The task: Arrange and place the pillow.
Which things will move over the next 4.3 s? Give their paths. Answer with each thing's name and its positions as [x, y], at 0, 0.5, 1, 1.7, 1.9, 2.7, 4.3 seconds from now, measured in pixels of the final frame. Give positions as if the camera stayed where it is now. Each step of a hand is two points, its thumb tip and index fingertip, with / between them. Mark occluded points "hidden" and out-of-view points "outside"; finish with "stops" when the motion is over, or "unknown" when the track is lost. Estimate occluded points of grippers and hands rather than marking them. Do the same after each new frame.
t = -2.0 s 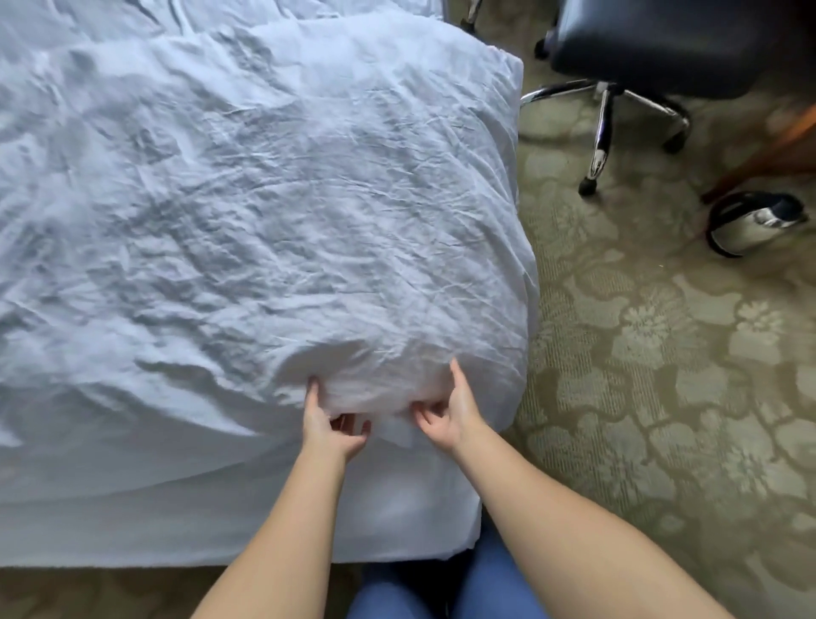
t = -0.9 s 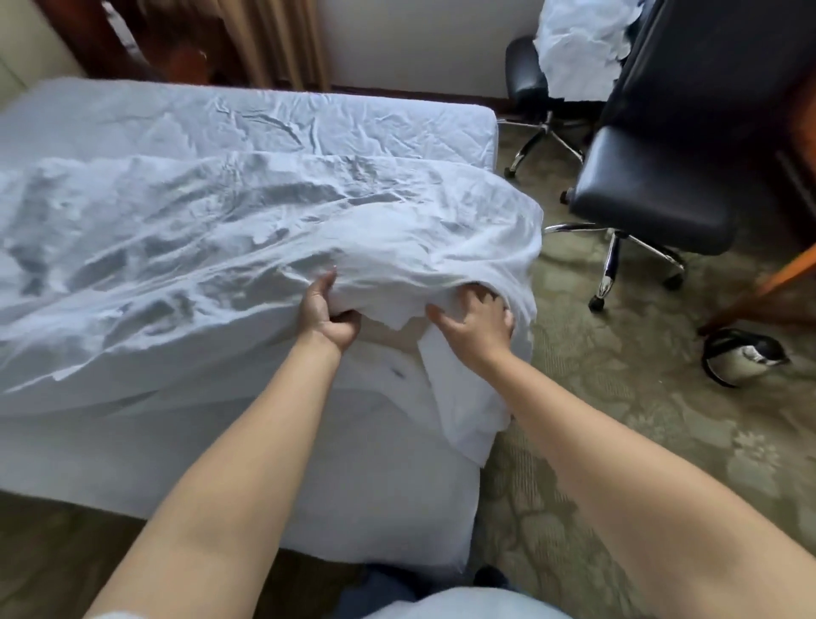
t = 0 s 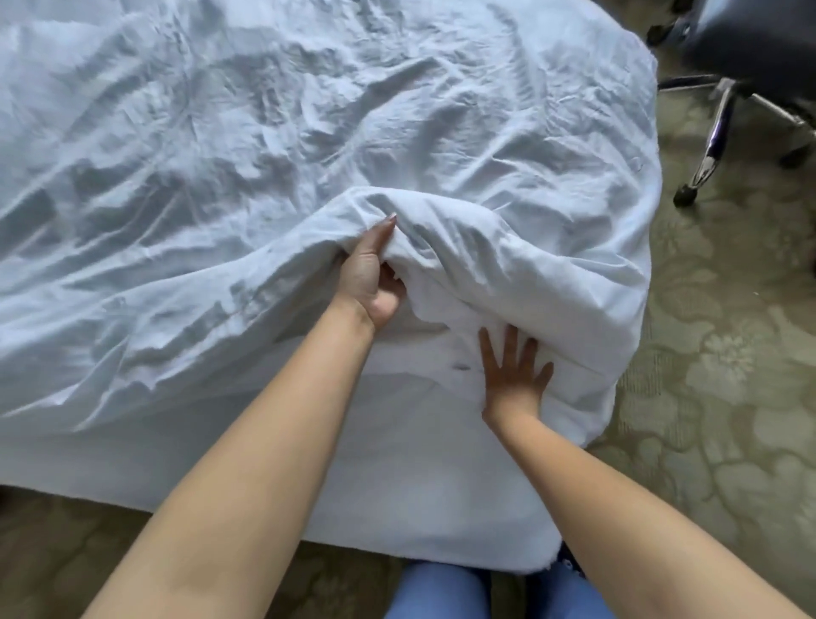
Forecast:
white duvet: [281, 179] [287, 228] [348, 264] [377, 234] [374, 267] outside [444, 326]
left hand: [403, 222]/[408, 217] [435, 362]/[414, 361] [536, 506]/[520, 480] [511, 411]/[527, 407] [582, 463]/[570, 423] [773, 595]/outside [593, 555]/[549, 532]
right hand: [490, 388]/[489, 328] [560, 404]/[543, 386] [617, 529]/[602, 483] [622, 416]/[579, 413] [631, 419]/[574, 412] outside [753, 399]/[728, 405]

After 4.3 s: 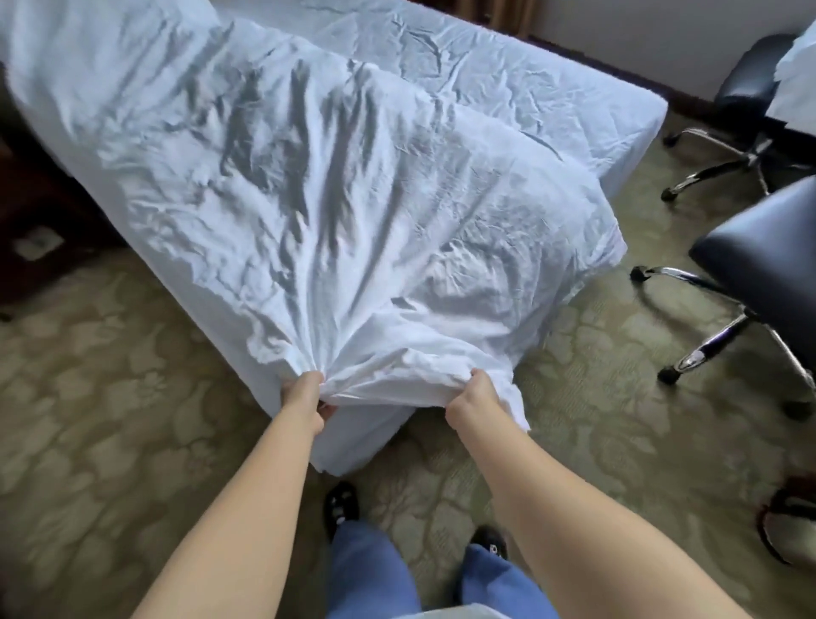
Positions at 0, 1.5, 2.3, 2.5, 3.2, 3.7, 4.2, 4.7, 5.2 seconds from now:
white duvet: [319, 191] [366, 186] [358, 193] [369, 210] [436, 224] [454, 138] [589, 56] [570, 91] [609, 79]
left hand: [323, 382]/[317, 372] [428, 374]/[433, 376] [451, 340]/[435, 338] [463, 340]/[427, 343] [519, 357]/[471, 331] [534, 323]/[521, 293] [652, 237]/[646, 218] [648, 239]/[631, 220] [689, 210]/[669, 219]
right hand: [470, 370]/[471, 390] [480, 379]/[485, 363] [483, 335]/[468, 318] [513, 342]/[475, 320] [519, 304]/[506, 310] [573, 225]/[550, 234] [677, 126]/[654, 143] [663, 183]/[646, 226] [687, 127]/[673, 136]

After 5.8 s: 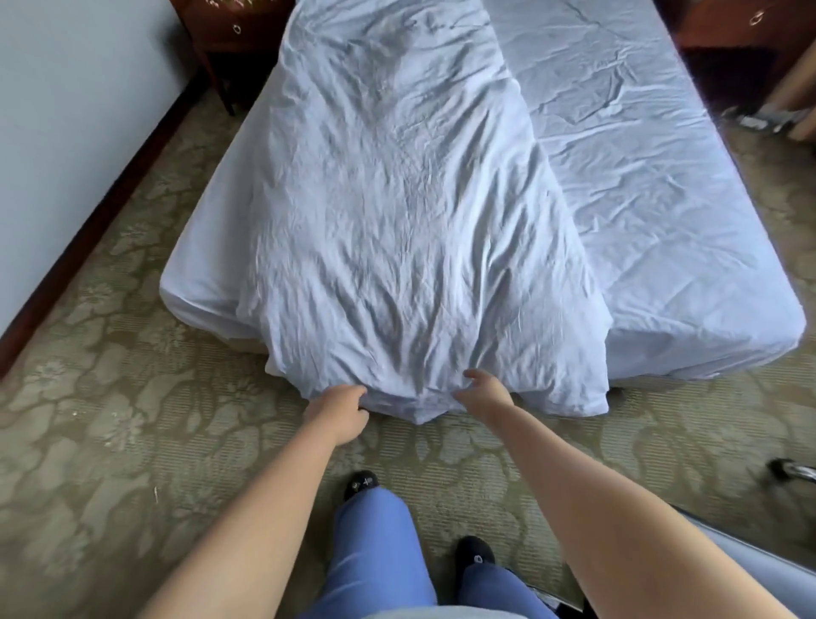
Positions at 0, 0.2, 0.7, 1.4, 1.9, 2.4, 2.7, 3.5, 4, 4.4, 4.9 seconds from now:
white duvet: [408, 172] [397, 167] [393, 206] [381, 245] [399, 225] [396, 168] [388, 119] [378, 43] outside [361, 44] [364, 45]
left hand: [365, 408]/[364, 388] [352, 368]/[339, 354] [312, 319]/[256, 318] [323, 348]/[314, 360] [330, 365]/[322, 359] [357, 317]/[354, 330] [371, 237]/[377, 251] [371, 79]/[372, 87] [296, 19]/[289, 22] [275, 99]/[255, 105] [298, 60]/[296, 65]
right hand: [454, 391]/[467, 372] [409, 365]/[420, 343] [349, 337]/[355, 303] [355, 353]/[364, 316] [380, 374]/[390, 365] [308, 403]/[379, 323] [393, 297]/[408, 244] [413, 151]/[433, 65] outside [315, 75]/[337, 58] [368, 92]/[383, 92]

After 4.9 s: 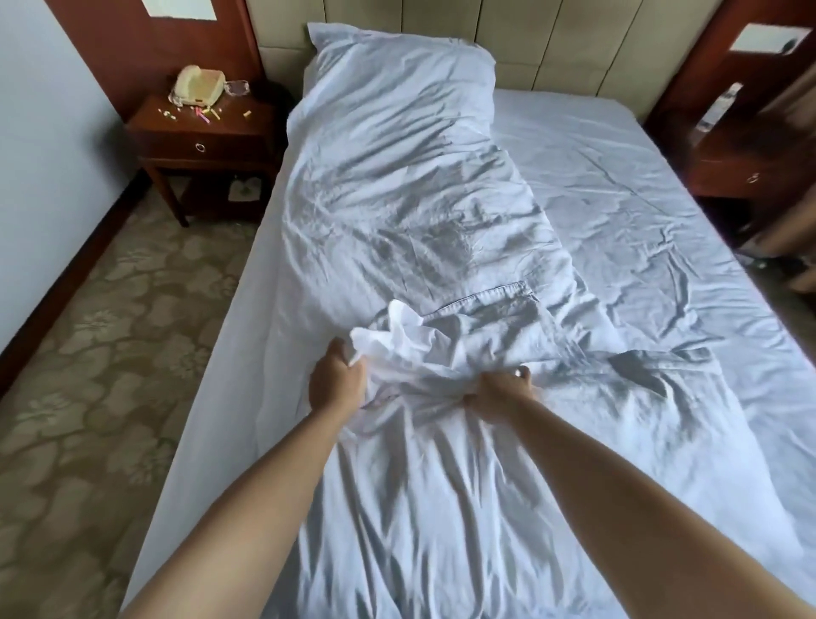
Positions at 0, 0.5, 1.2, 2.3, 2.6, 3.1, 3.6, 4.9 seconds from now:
white duvet: [453, 325] [453, 317] [482, 315] [506, 295] [502, 289] [473, 246] [457, 271] [440, 253]
left hand: [357, 355]/[350, 354] [426, 409]/[433, 363] [476, 396]/[475, 390] [442, 337]/[439, 331] [432, 321]/[435, 323] [382, 256]/[385, 250] [417, 359]/[391, 348] [328, 281]/[330, 276]
right hand: [461, 391]/[471, 373] [498, 366]/[497, 367] [529, 351]/[537, 359] [582, 352]/[576, 325] [570, 378]/[580, 388] [509, 256]/[529, 248] [512, 307]/[516, 314] [457, 233]/[452, 241]

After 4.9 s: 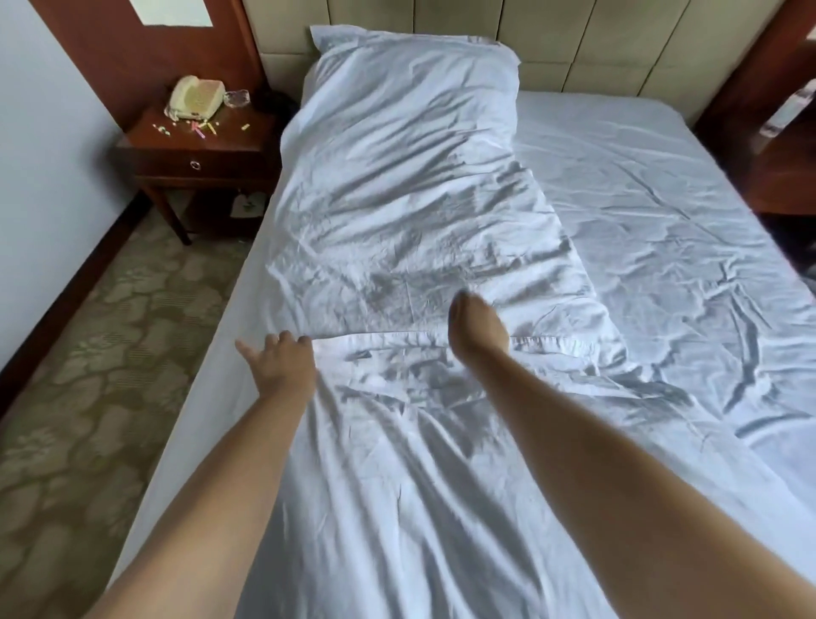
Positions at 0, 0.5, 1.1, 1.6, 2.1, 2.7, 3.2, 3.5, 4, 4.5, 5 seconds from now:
white duvet: [440, 325] [454, 337] [451, 330] [463, 372] [452, 443] [428, 472] [429, 427] [421, 437] [294, 496] [377, 454] [309, 390]
left hand: [296, 360]/[302, 349] [402, 455]/[390, 437] [362, 370]/[369, 338] [380, 512]/[380, 474] [269, 599]/[260, 540] outside/[280, 583] outside/[185, 591] outside/[212, 576] outside/[159, 591] [212, 501]/[236, 458] [198, 481]/[256, 472]
right hand: [461, 303]/[456, 309] [496, 437]/[498, 425] [447, 429]/[463, 390] [456, 481]/[464, 436] outside/[445, 560] [405, 603]/[414, 578] [291, 609]/[329, 545] outside/[340, 569] outside outside/[277, 554] [193, 612]/[263, 568]

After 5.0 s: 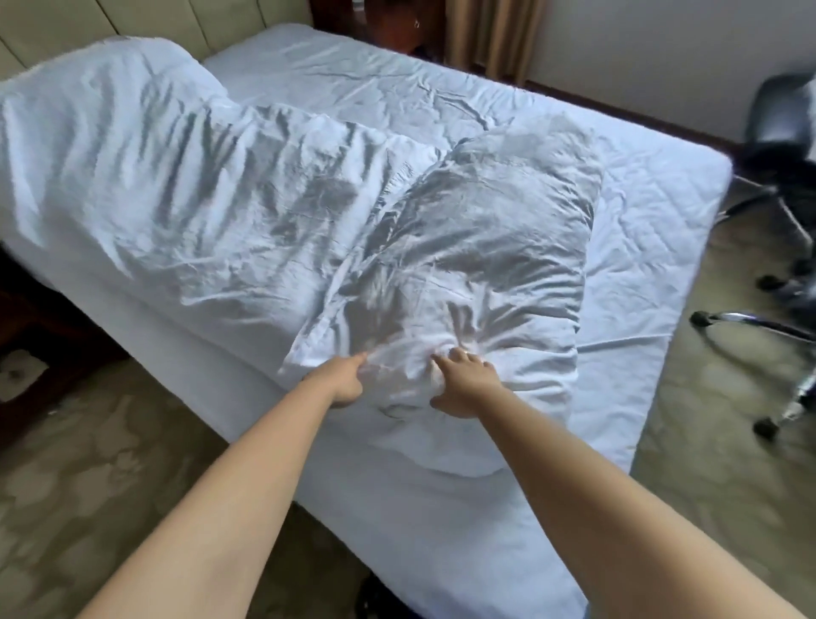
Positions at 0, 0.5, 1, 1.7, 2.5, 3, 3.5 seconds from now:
white duvet: [351, 249] [357, 233] [357, 238] [370, 239] [339, 232] [260, 200] [273, 218]
left hand: [348, 380]/[366, 350] [344, 315]/[336, 300] [378, 269]/[372, 294] [449, 294]/[465, 290] [421, 232]/[424, 232] [285, 213]/[257, 187] [292, 239]/[287, 230]
right hand: [433, 400]/[433, 353] [423, 328]/[433, 295] [411, 291]/[437, 275] [432, 319]/[451, 314] [417, 278]/[441, 271] [297, 272]/[326, 264] [304, 271]/[331, 267]

